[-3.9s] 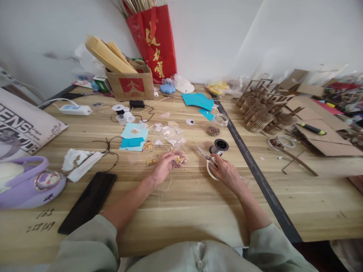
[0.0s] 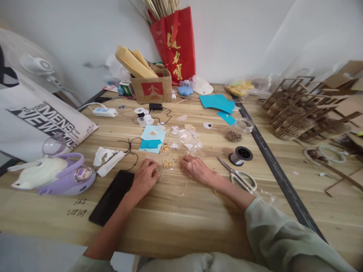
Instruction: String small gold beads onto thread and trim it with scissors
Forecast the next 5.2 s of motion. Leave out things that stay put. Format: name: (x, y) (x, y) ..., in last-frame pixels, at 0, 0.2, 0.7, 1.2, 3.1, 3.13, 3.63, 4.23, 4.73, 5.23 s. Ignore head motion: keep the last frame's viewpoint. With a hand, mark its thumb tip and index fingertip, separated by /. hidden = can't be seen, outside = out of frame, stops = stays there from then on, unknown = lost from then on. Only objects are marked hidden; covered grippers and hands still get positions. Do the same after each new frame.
small clear bag of gold findings: hidden hidden hidden hidden hidden hidden hidden (165, 121) (172, 113) (201, 142)
left hand: (156, 171)/(162, 167) (156, 171)/(158, 165) (159, 181)/(160, 172) (161, 181)/(165, 171) (164, 129)/(167, 126) (164, 129)/(167, 125) unknown
right hand: (185, 167)/(184, 168) (182, 169)/(182, 171) (175, 169)/(173, 168) (181, 165)/(178, 164) (185, 156)/(183, 158) (185, 156)/(183, 158) (194, 159)/(189, 159) (201, 160)/(198, 159) (200, 155)/(196, 151) (204, 142)/(205, 147)

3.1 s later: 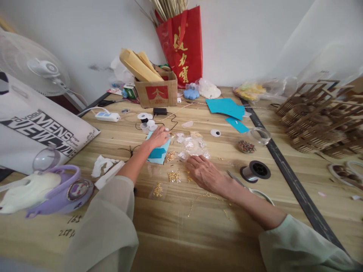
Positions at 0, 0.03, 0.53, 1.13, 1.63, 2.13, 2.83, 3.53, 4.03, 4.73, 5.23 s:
small clear bag of gold findings: hidden hidden hidden (170, 128) (178, 121) (213, 159) (224, 169) stops
right hand: (192, 171)/(189, 172) (192, 171)/(189, 173) (203, 177)/(197, 176) (212, 178)/(207, 176) (211, 172)/(205, 166) (217, 161)/(217, 165) (234, 171)/(229, 173) stops

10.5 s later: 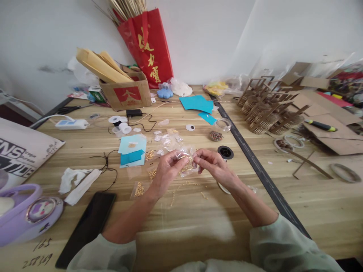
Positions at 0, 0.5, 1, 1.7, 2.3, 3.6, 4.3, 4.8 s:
left hand: (189, 159)/(189, 160) (190, 159)/(187, 160) (192, 161)/(188, 161) (191, 164)/(185, 163) (191, 163)/(184, 164) (187, 165)/(183, 169) stops

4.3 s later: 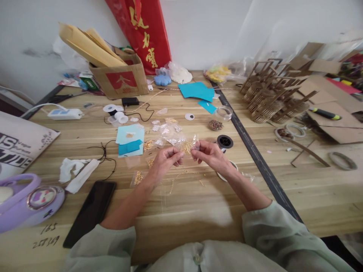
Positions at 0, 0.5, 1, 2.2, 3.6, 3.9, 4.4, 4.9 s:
small clear bag of gold findings: (187, 147) (186, 149) (185, 150) (186, 152) (185, 152) (186, 152) (184, 153) (176, 149)
left hand: (186, 154)/(182, 160) (186, 156)/(182, 161) (187, 154)/(185, 157) (187, 155)/(186, 154) (187, 156)/(185, 155) (188, 155)/(184, 154) (181, 149)/(182, 154) (174, 147)/(174, 145)
right hand: (191, 152)/(193, 154) (191, 152)/(192, 155) (190, 155)/(191, 157) (191, 155)/(190, 154) (191, 154)/(194, 155) (191, 153)/(193, 153) (190, 152)/(192, 154) (184, 153)/(183, 155)

